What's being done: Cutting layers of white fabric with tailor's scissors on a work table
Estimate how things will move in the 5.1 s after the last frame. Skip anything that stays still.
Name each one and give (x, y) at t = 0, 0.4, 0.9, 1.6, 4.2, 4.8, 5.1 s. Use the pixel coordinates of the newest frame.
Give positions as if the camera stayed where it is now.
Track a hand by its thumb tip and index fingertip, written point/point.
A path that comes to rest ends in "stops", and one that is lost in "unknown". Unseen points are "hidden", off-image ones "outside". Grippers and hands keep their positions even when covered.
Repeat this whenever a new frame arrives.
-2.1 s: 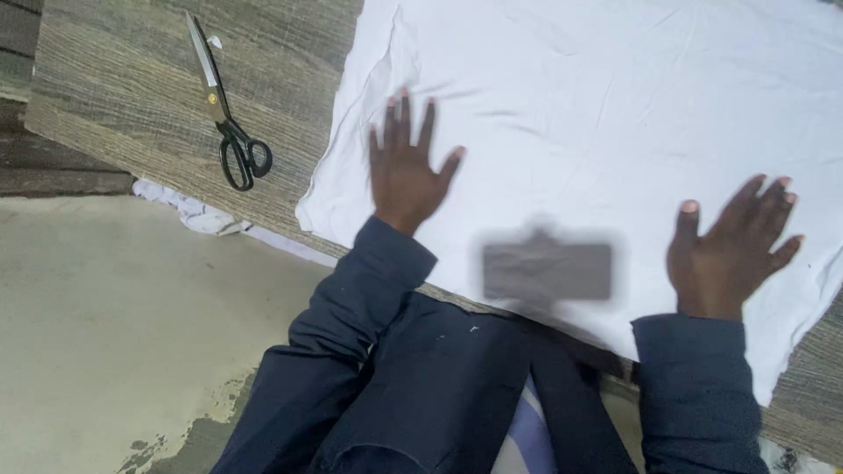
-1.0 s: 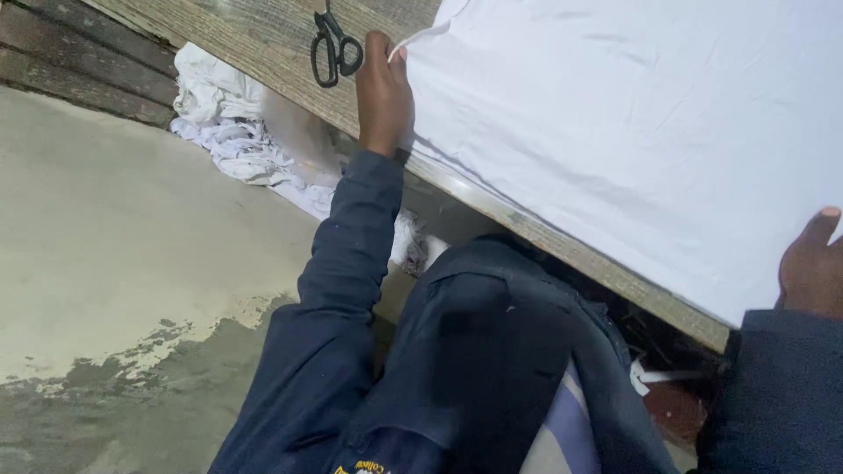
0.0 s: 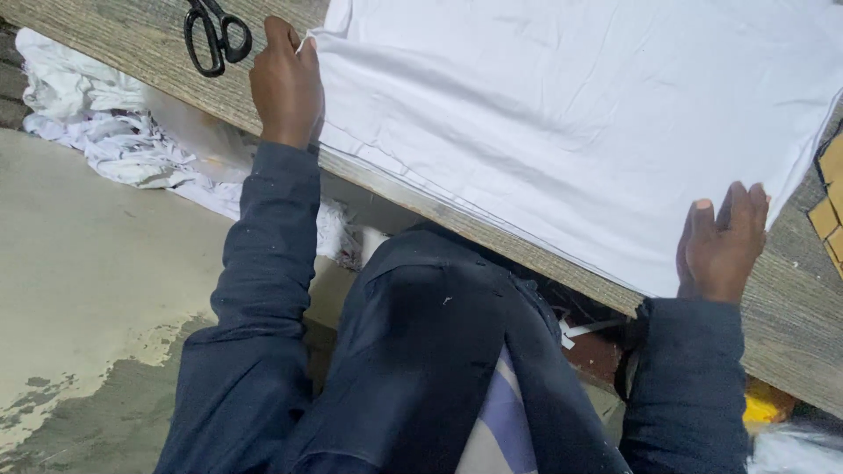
layered white fabric: (566, 105) (558, 116) (550, 124) (546, 120) (564, 17) (545, 14) outside
left hand: (314, 40)/(295, 39) (326, 81)/(299, 70) (338, 99)/(307, 79) (329, 97)/(303, 76) (505, 139)/(425, 118) (327, 84)/(279, 58) (302, 53)/(290, 50)
right hand: (705, 205)/(736, 190) (711, 307)/(719, 303) (691, 293)/(698, 288) (499, 213)/(492, 206) unknown

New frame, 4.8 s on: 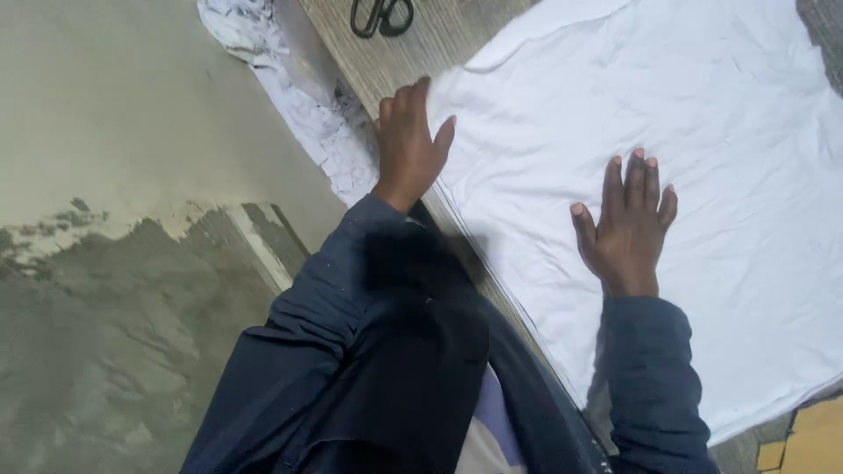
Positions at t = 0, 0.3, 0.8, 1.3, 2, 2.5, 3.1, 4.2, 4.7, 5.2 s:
layered white fabric: (659, 198) (635, 153) (621, 158) (611, 158) (621, 185) (669, 236) (676, 201) (636, 215) (638, 244) (638, 244)
left hand: (453, 125)/(430, 83) (451, 93)/(443, 86) (427, 83)/(416, 69) (403, 92)/(411, 67) (406, 94)/(413, 72) (648, 30)/outside outside outside (629, 206)/(652, 150) (612, 267)/(605, 205)
right hand: (576, 208)/(617, 164) (534, 164)/(595, 139) (478, 144)/(517, 112) (514, 128)/(573, 107) (438, 96)/(480, 61) (439, 131)/(442, 113) (676, 54)/(737, 83) (698, 333)/(746, 368) (622, 250)/(670, 245) (787, 421)/(808, 442)

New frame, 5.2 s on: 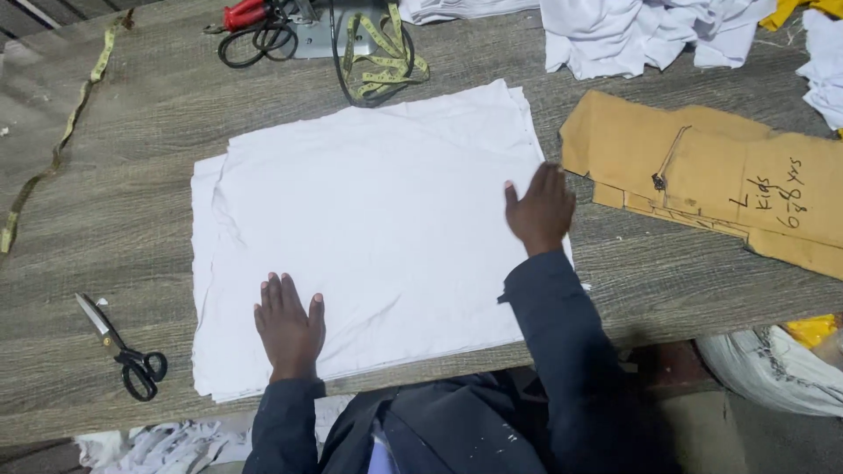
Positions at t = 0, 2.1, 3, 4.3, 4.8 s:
black-handled tailor's scissors: (119, 350) (144, 344) (593, 322) (584, 321) (588, 287)
left hand: (317, 291)/(286, 277) (129, 337)/(116, 352) (609, 322)/(614, 306) (588, 268)/(594, 251) (583, 270)/(592, 252)

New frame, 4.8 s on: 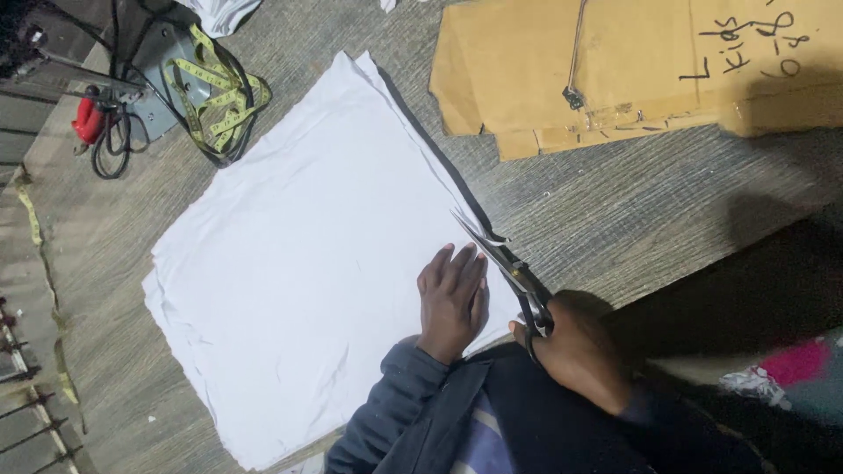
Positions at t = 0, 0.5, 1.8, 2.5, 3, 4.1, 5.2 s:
black-handled tailor's scissors: (515, 276) (512, 279) (482, 231) (455, 201) (449, 189) (430, 163) (395, 107)
left hand: (481, 282)/(484, 258) (462, 279)/(468, 255) (430, 215)/(429, 190) (418, 206)/(424, 177) (395, 176)/(394, 147) (388, 147)/(378, 111) (375, 137)/(370, 91)
right hand: (514, 328)/(541, 328) (511, 336)/(541, 339) (474, 271)/(502, 283) (444, 239)/(480, 250) (445, 234)/(474, 253) (422, 199)/(450, 212) (403, 148)/(420, 155)

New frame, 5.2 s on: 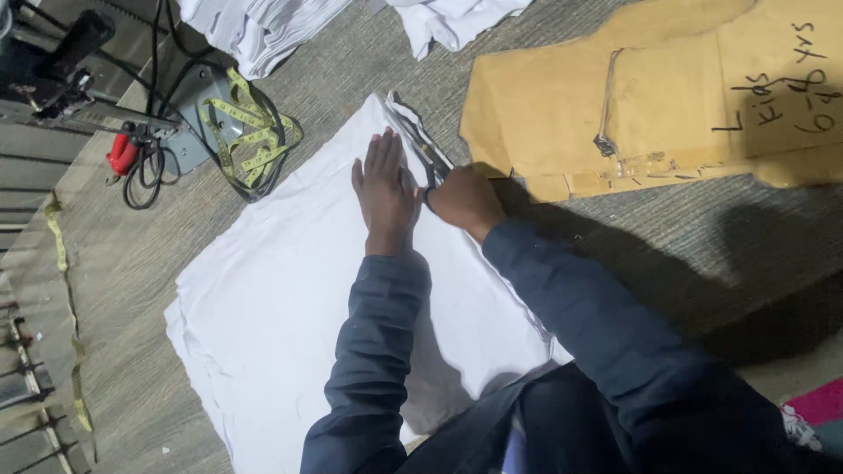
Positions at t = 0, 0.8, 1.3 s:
black-handled tailor's scissors: (425, 149) (555, 262) (630, 288)
narrow white fabric strip: hidden (487, 203) (540, 221)
left hand: (405, 177)/(401, 133) (422, 174)/(388, 145) (452, 258)/(434, 226)
right hand: (433, 188)/(448, 194) (559, 304)/(590, 312) (630, 340)/(642, 350)

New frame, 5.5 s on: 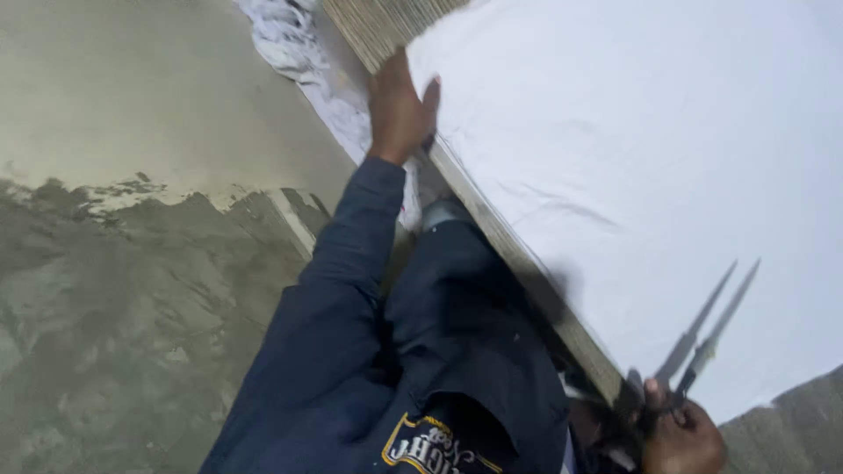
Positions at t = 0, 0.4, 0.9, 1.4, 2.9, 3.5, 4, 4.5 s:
layered white fabric: (645, 171) (618, 100) (560, 54) (568, 68) outside outside outside outside
black-handled tailor's scissors: (698, 362) (576, 236) (454, 203) (448, 164) (344, 46) (361, 44) (359, 18) (376, 7)
left hand: (436, 80)/(400, 45) (399, 40)/(389, 52) (398, 58)/(392, 46) (384, 45)/(371, 49) (355, 17)/(346, 31) (356, 11)/(346, 28) (351, 11)/(346, 31) outside/(348, 18)
right hand: (653, 379)/(653, 403) (539, 264)/(549, 275) (436, 237)/(450, 253) (446, 221)/(456, 221) (296, 62)/(280, 98) (331, 59)/(316, 78) (330, 37)/(318, 57) (350, 27)/(335, 49)

